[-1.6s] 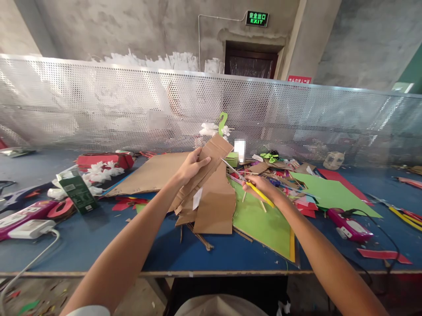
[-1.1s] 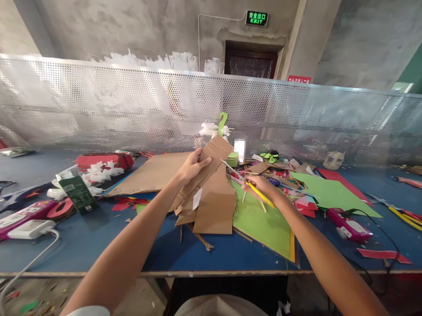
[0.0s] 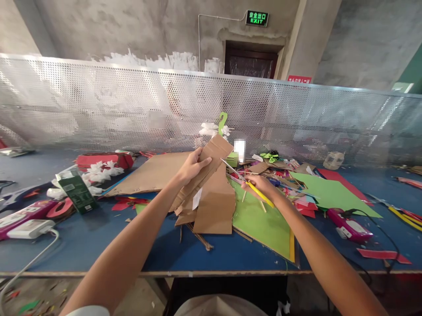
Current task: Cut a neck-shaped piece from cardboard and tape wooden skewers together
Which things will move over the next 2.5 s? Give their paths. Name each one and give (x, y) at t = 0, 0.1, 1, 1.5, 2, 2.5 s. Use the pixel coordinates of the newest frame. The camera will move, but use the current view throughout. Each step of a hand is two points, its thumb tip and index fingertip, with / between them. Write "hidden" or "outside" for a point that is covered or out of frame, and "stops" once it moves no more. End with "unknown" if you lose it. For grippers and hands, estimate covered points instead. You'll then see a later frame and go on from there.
neck-shaped cardboard piece: (203, 169) (203, 168) (204, 170) (195, 167) (220, 187) (219, 180)
scissors with yellow and red handles: (245, 182) (245, 182) (245, 183) (248, 181) (249, 175) (273, 166)
left hand: (213, 159)/(210, 156) (213, 159)/(210, 156) (217, 168)/(211, 156) (210, 159)/(204, 148) (237, 175)/(231, 167) (221, 166)/(218, 162)
right hand: (239, 187)/(245, 188) (239, 187)/(245, 188) (236, 185)/(248, 192) (240, 186)/(244, 188) (235, 178)/(241, 176) (262, 161)/(266, 162)

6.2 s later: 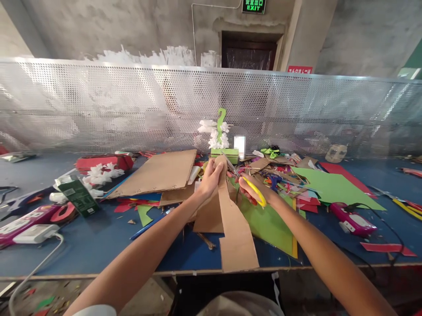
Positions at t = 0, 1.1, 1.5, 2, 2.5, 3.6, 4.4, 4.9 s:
neck-shaped cardboard piece: (231, 215) (223, 218) (215, 220) (208, 219) (207, 218) (223, 163) (235, 164) (247, 156)
scissors with yellow and red handles: (243, 178) (244, 179) (244, 179) (243, 182) (247, 177) (249, 171) (246, 174) (256, 166)
left hand: (224, 162)/(221, 165) (225, 164)/(221, 167) (226, 164)/(223, 166) (223, 165)/(220, 167) (223, 163)/(218, 165) (231, 177)/(232, 170) (226, 178)/(229, 158) (233, 172)/(236, 172)
right hand: (236, 179)/(241, 186) (236, 180)/(247, 187) (236, 183)/(243, 190) (236, 180)/(241, 190) (241, 173)/(242, 184) (239, 181)/(243, 173) (238, 180)/(241, 177) (244, 170)/(250, 168)

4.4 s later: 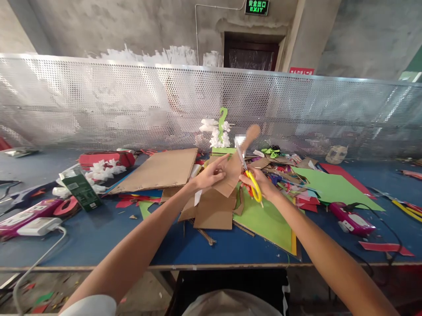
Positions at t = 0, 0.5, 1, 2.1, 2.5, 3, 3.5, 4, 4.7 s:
neck-shaped cardboard piece: (236, 162) (248, 154) (222, 140) (228, 143) (229, 143) (228, 142) (229, 145) (230, 145) (223, 147)
scissors with yellow and red handles: (247, 172) (257, 164) (249, 176) (248, 177) (248, 176) (247, 176) (248, 177) (246, 177) (243, 184)
left hand: (227, 176)/(230, 157) (234, 171)/(237, 170) (214, 156)/(216, 156) (220, 159)/(221, 158) (220, 159)/(221, 158) (220, 160)/(221, 158) (221, 161)/(222, 160) (220, 161)/(221, 160) (217, 158)/(211, 164)
right hand: (239, 178)/(242, 175) (245, 168)/(251, 166) (245, 182)/(249, 181) (243, 179)/(248, 184) (243, 180)/(249, 184) (241, 182)/(246, 183) (241, 179)/(248, 185) (238, 180)/(249, 187) (235, 188)/(247, 192)

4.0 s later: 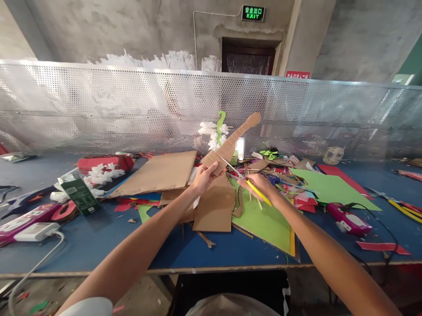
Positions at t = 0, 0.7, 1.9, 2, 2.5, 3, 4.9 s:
neck-shaped cardboard piece: (228, 147) (221, 149) (221, 150) (221, 149) (219, 147) (214, 143) (229, 148)
scissors with yellow and red handles: (244, 179) (241, 186) (240, 187) (240, 187) (241, 184) (244, 182) hidden
left hand: (219, 163)/(219, 163) (215, 160)/(209, 167) (216, 160)/(207, 167) (215, 160)/(206, 167) (212, 157)/(207, 166) (211, 156)/(207, 161) (223, 161)/(226, 153)
right hand: (237, 182)/(248, 188) (234, 190)/(246, 194) (232, 192)/(244, 195) (232, 192)/(244, 195) (235, 190)/(242, 191) (242, 186)/(243, 189) unknown

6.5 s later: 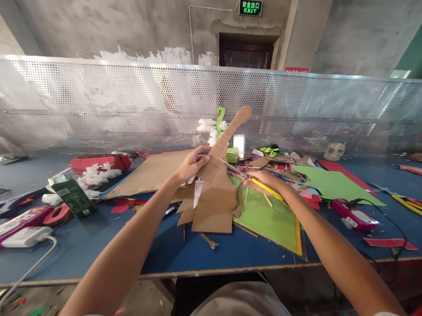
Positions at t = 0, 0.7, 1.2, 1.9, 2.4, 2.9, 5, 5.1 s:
neck-shaped cardboard piece: (221, 147) (224, 146) (221, 147) (222, 150) (223, 151) (220, 153) (213, 141) (213, 141)
left hand: (211, 157)/(212, 152) (215, 155)/(215, 155) (212, 156)/(213, 156) (213, 158)/(214, 157) (213, 159)/(214, 158) (210, 161)/(212, 159) (208, 150)/(203, 155) unknown
right hand: (240, 183)/(247, 185) (244, 183)/(242, 188) (245, 181)/(248, 184) (242, 183)/(251, 186) (240, 182)/(255, 189) (235, 185)/(251, 190) (242, 185)/(245, 187) (243, 184)/(244, 187)

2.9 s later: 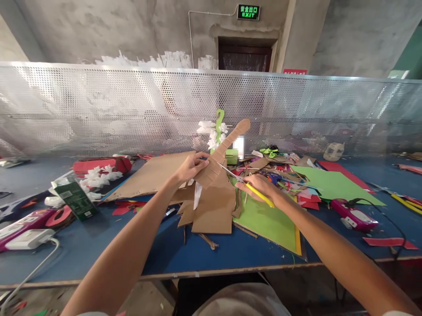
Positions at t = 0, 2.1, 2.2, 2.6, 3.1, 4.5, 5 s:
neck-shaped cardboard piece: (220, 154) (212, 143) (212, 143) (212, 144) (218, 145) (221, 147) (226, 152)
left hand: (209, 162)/(212, 160) (208, 152)/(203, 157) unknown
right hand: (235, 186)/(250, 191) (241, 186)/(244, 188) (242, 185)/(243, 188) (244, 183)/(244, 187) (245, 186)/(245, 190) unknown

